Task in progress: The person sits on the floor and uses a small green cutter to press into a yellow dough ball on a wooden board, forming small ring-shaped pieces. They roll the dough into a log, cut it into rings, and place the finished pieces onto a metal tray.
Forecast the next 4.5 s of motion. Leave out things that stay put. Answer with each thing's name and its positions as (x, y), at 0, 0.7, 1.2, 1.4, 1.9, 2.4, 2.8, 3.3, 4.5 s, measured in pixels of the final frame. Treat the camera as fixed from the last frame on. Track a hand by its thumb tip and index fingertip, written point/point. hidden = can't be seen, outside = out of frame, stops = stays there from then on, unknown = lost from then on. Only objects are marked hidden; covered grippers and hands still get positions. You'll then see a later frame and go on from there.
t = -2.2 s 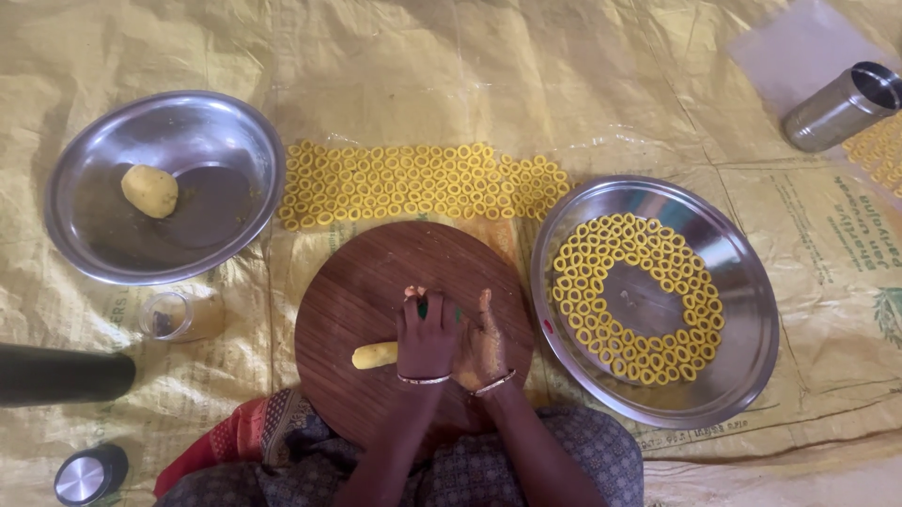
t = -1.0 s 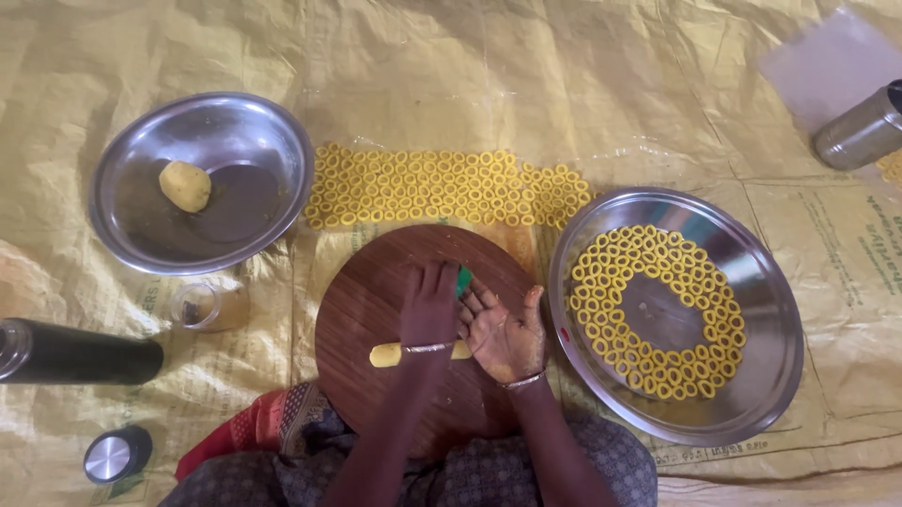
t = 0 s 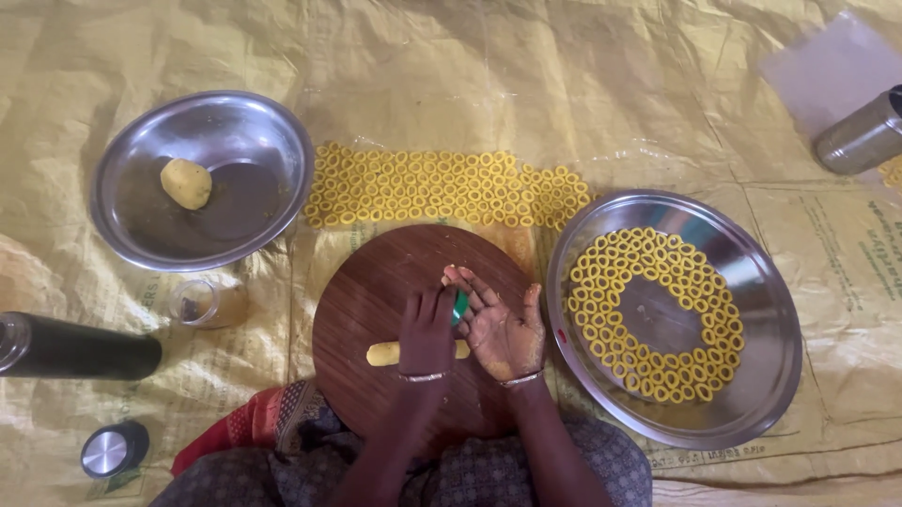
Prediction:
small round green cutter: (450, 306) (468, 302) (492, 322) (504, 323) (532, 351) (491, 310) (513, 358) (471, 311) (515, 350)
left hand: (452, 316)/(451, 284) (471, 308)/(468, 281) (489, 329)/(497, 301) (499, 334)/(506, 302) (530, 361)/(540, 334) (486, 322)/(497, 297) (506, 366)/(520, 342) (462, 332)/(477, 298) (508, 360)/(525, 333)
right hand: (540, 279)/(456, 267) (526, 289)/(452, 280) (528, 287)/(452, 287) (538, 290)/(462, 281) (544, 288)/(496, 257) (550, 283)/(491, 256) (554, 283)/(503, 253) (566, 283)/(504, 251) (572, 282)/(528, 252)

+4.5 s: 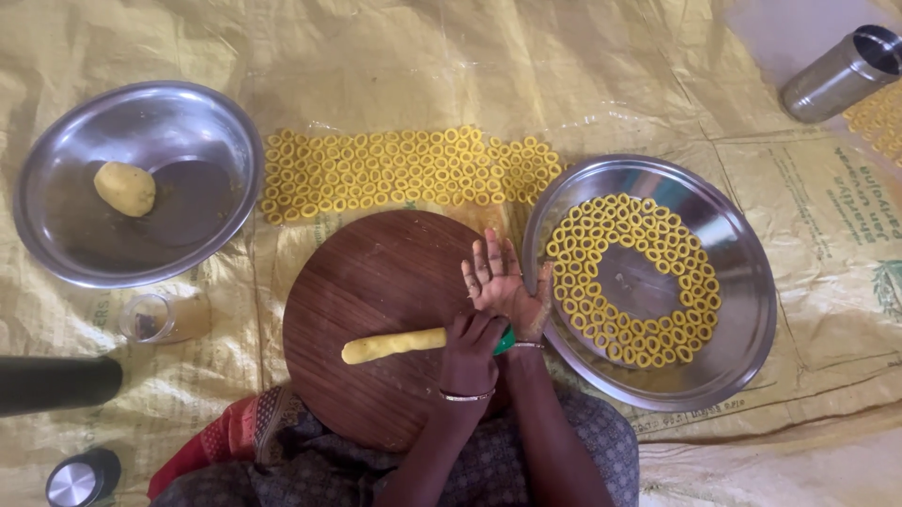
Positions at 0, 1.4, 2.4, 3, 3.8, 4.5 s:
small round green cutter: (496, 338) (506, 355) (493, 375) (516, 336) hidden hidden
left hand: (489, 349)/(504, 319) (507, 355)/(516, 340) (491, 374)/(502, 356) (519, 332)/(526, 306) (488, 358)/(493, 338) (469, 353)/(475, 328)
right hand: (551, 263)/(503, 235) (554, 263)/(515, 237) (526, 258)/(505, 235) (514, 266)/(487, 243) (535, 260)/(503, 245) (551, 257)/(509, 237)

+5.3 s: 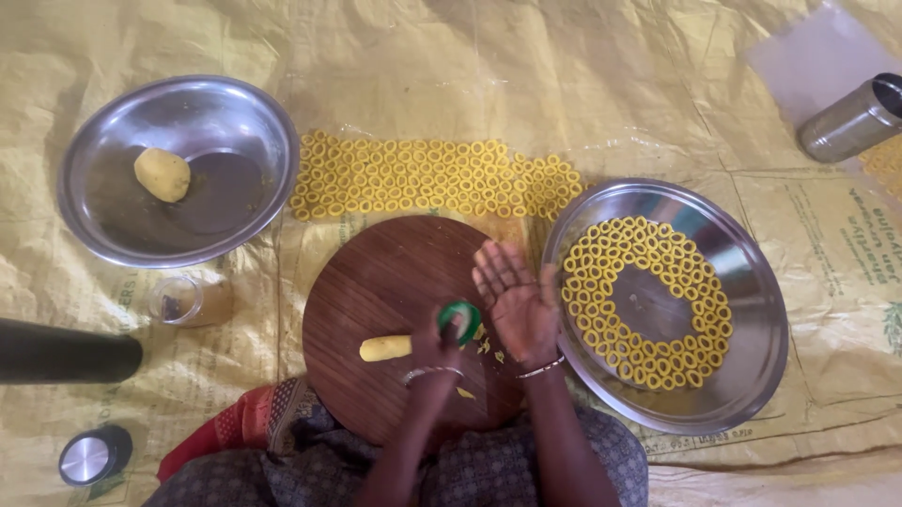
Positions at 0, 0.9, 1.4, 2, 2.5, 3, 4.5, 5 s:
small round green cutter: (458, 323) (320, 329) (314, 339) (307, 350) stops
yellow dough log: (406, 345) (406, 345) (406, 345) (395, 345) (414, 289) (411, 348) (421, 347) (421, 347)
left hand: (455, 313)/(455, 308) (313, 326)/(306, 306) (326, 344)/(308, 315) (361, 348)/(358, 320) (336, 344)/(330, 313) (351, 341)/(347, 316) (296, 336)/(279, 315) (292, 344)/(294, 323)
right hand: (550, 265)/(505, 247) (481, 356)/(474, 341) (461, 375)/(467, 353) (409, 361)/(403, 335) (401, 266)/(419, 230) (410, 390)/(407, 355) (453, 304)/(449, 297) (457, 292)/(449, 299)

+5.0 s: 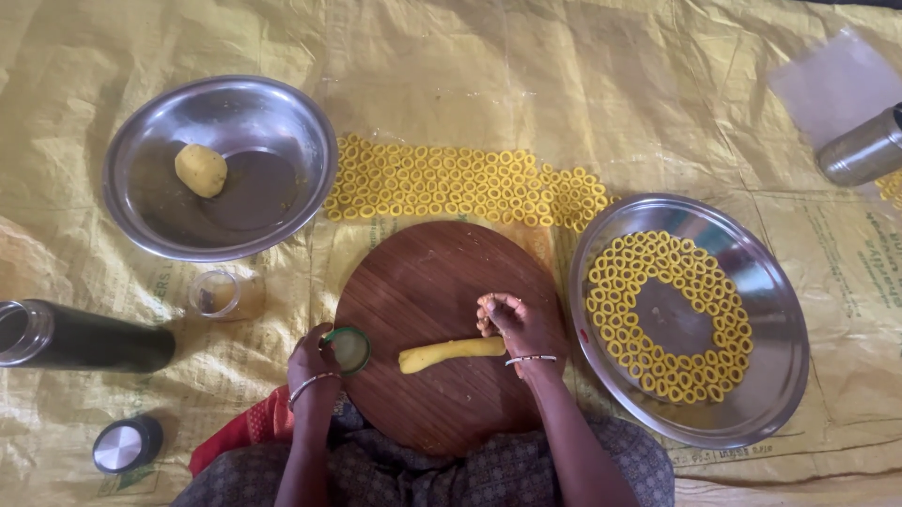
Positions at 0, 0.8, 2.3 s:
small round green cutter: (345, 348) (365, 342) (372, 345)
left hand: (326, 344)/(327, 324) (353, 334)/(346, 318) (363, 339)/(356, 323)
right hand: (490, 299)/(479, 305) (444, 361)/(449, 328) (518, 324)/(524, 331)

